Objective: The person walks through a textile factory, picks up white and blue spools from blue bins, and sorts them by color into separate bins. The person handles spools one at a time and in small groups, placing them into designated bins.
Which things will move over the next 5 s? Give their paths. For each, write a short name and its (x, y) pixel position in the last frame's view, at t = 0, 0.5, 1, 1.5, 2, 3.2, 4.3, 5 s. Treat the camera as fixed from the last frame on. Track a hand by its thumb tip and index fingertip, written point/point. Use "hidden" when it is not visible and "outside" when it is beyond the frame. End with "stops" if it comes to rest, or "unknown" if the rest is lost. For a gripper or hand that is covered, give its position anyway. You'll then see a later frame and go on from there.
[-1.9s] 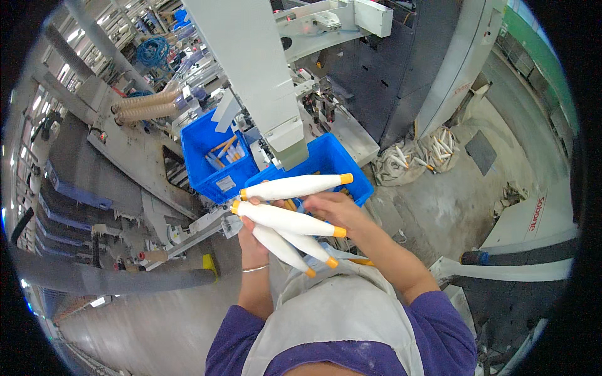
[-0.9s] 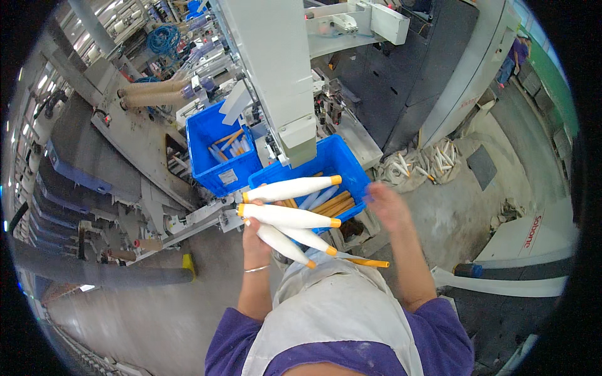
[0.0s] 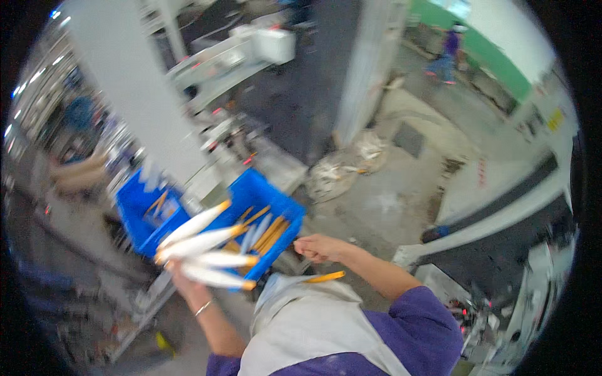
bunch of four white yarn spools: (205, 247) (225, 245) (214, 246) (210, 248) (205, 251) (180, 263) (198, 267) (198, 265)
left hand: (174, 255)/(176, 242) (187, 249)/(191, 237) (173, 255)/(184, 243) (174, 257)/(174, 246) (169, 262)/(171, 249) (149, 280)/(148, 267) (165, 267)/(167, 256) (166, 265)/(168, 254)
right hand: (298, 242)/(302, 250) (248, 277)/(244, 258) (284, 262)/(287, 265) (337, 220)/(335, 220) (241, 277)/(242, 287) (282, 244)/(278, 246) (247, 285)/(246, 282) (246, 282)/(239, 281)

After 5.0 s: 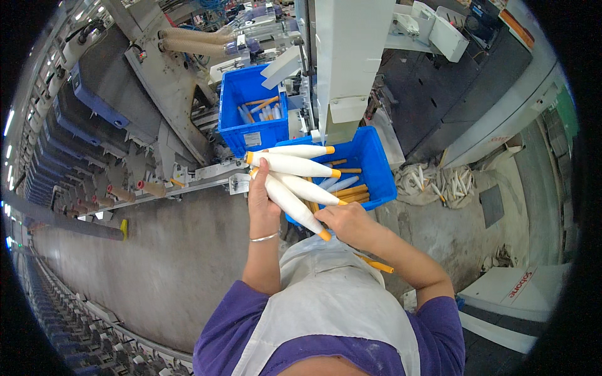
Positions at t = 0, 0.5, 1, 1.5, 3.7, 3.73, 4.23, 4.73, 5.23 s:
bunch of four white yarn spools: (292, 180) (283, 174) (292, 168) (287, 170) (289, 175) (289, 175) (281, 172) (271, 167) (239, 168)
left hand: (262, 159)/(266, 151) (249, 158)/(254, 151) (257, 153)/(260, 143) (256, 156)/(258, 147) (255, 159)/(260, 150) (254, 160)/(261, 150) (240, 157)/(246, 148) (227, 159)/(235, 144) (194, 170)/(197, 154)
right hand: (326, 223)/(321, 218) (345, 239)/(350, 236) (336, 222)/(333, 211) (321, 223)/(320, 220) (326, 227)/(329, 223) (326, 226)/(328, 224) (352, 246)/(349, 242) (414, 202)/(414, 199) (466, 236)/(463, 234)

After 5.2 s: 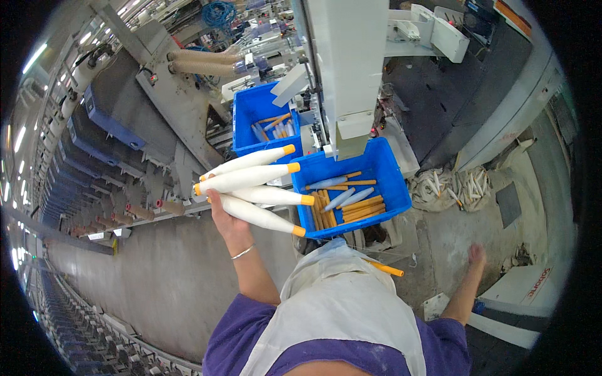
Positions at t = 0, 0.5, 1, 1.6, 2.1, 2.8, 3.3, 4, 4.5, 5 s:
bunch of four white yarn spools: (252, 187) (283, 192) (331, 209) (372, 218) (418, 147) hidden hidden hidden hidden hidden
small bunch of white yarn spools: (343, 194) (343, 194) (343, 194) (343, 194) (343, 194) (343, 194) (344, 196) (356, 185) (342, 220) (300, 202)
left hand: (209, 190)/(212, 175) (236, 188)/(243, 167) (294, 192)/(310, 173) (351, 194)/(355, 206) (358, 196)/(360, 193) (320, 207)/(319, 207) (342, 204)/(343, 193) (351, 195)/(347, 186) (337, 198)/(340, 193) (269, 185)/(275, 171)
right hand: (483, 239)/(479, 237) (360, 209)/(352, 208) (382, 213)/(372, 176) (360, 265)/(351, 242) (428, 164)/(421, 168) (388, 159)/(382, 157) (352, 196)/(354, 203) (361, 176)/(360, 183) (353, 218)/(358, 189) (410, 212)/(403, 214)

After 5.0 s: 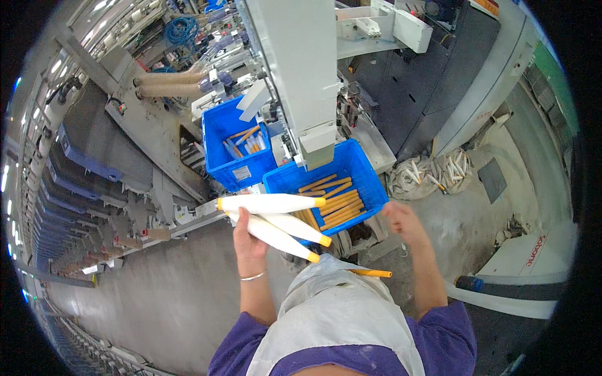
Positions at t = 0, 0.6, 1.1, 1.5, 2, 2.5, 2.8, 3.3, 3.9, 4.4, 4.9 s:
small bunch of white yarn spools: (275, 220) (267, 212) (267, 205) (273, 197) (270, 196) (297, 190) (295, 193) (280, 192) (258, 196) (284, 192) (272, 195)
left hand: (242, 210)/(246, 194) (235, 204)/(236, 190) (237, 199)/(235, 186) (253, 194)/(249, 183) (239, 192)/(243, 183) (271, 181)/(274, 173) (259, 185)/(263, 175) (250, 185)/(251, 176) (227, 196)/(231, 189) (256, 186)/(257, 179) (237, 190)/(243, 181)
right hand: (386, 213)/(380, 216) (326, 234)/(325, 237) (346, 207)/(344, 194) (285, 234)/(286, 206) (386, 208)/(384, 212) (307, 217)/(309, 202) (334, 219)/(333, 236) (372, 206)/(370, 192) (364, 212)/(362, 214) (314, 226)/(312, 202) (344, 227)/(350, 238)

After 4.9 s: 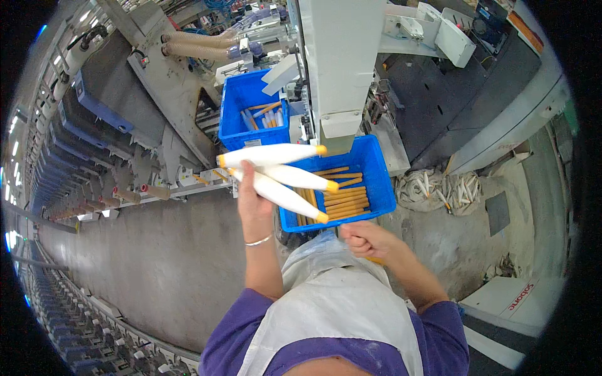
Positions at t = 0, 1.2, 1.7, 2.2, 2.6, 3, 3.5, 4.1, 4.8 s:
small bunch of white yarn spools: (280, 175) (300, 179) (288, 172) (285, 178) (274, 176) (295, 173) (257, 180) (273, 180) (285, 183)
left hand: (245, 162)/(253, 153) (267, 162)/(272, 156) (254, 158)/(259, 151) (247, 162)/(256, 155) (236, 163)/(246, 156) (257, 157)/(267, 149) (218, 173)/(227, 163) (233, 167)/(245, 159) (244, 164)/(254, 149)
right hand: (347, 224)/(351, 236) (336, 227)/(334, 214) (358, 214)/(354, 202) (333, 223)/(328, 219) (421, 216)/(417, 216) (346, 210)/(346, 172) (466, 201)/(463, 195) (378, 228)/(383, 237) (342, 230)/(336, 203)

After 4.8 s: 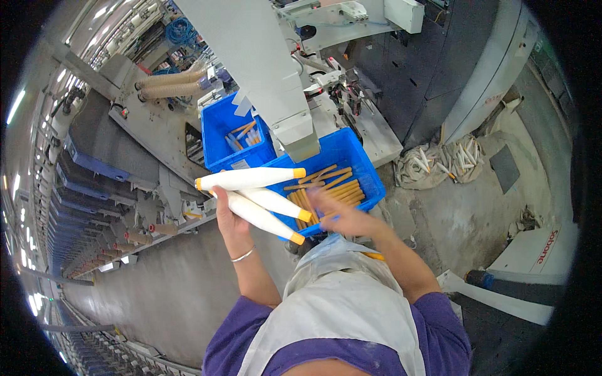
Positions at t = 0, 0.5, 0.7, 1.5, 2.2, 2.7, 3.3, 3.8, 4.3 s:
small bunch of white yarn spools: (257, 196) (221, 212) (248, 199) (264, 210) (359, 47) (336, 122) (441, 203) (389, 252) (397, 8)
single white yarn spool: hidden hidden hidden hidden (338, 103) (384, 68) stops
left hand: (214, 188)/(224, 172) (186, 215)/(195, 204) (207, 196)/(217, 185) (253, 203)/(245, 191) (299, 206)/(310, 201) (300, 123)/(332, 108) (319, 206)/(322, 208) (308, 230)/(313, 230) (275, 252)/(279, 249)
right hand: (323, 228)/(312, 204) (497, 192)/(500, 190) (392, 194)/(388, 179) (399, 171)/(389, 154) (368, 81)/(363, 74) (345, 162)/(336, 156) (430, 225)/(428, 226) (386, 269)/(386, 270) (422, 31)/(409, 35)

